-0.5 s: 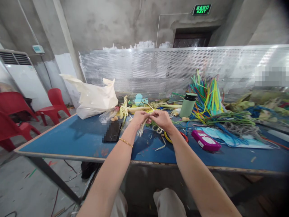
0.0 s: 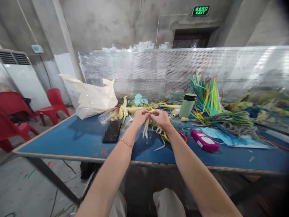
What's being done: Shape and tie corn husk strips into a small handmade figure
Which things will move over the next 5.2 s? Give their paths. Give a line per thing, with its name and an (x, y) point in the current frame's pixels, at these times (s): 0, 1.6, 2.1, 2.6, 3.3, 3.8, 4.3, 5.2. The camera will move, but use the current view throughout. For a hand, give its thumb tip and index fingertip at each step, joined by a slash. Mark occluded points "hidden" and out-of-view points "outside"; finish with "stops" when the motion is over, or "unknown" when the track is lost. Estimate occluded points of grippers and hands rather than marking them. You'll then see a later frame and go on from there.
left hand: (152, 114)/(151, 114) (149, 115)/(148, 114) (149, 116)/(148, 116) (148, 114)/(144, 113) (148, 112)/(147, 112) (149, 113)/(146, 113) (145, 114)/(145, 113) (150, 119)/(148, 120)

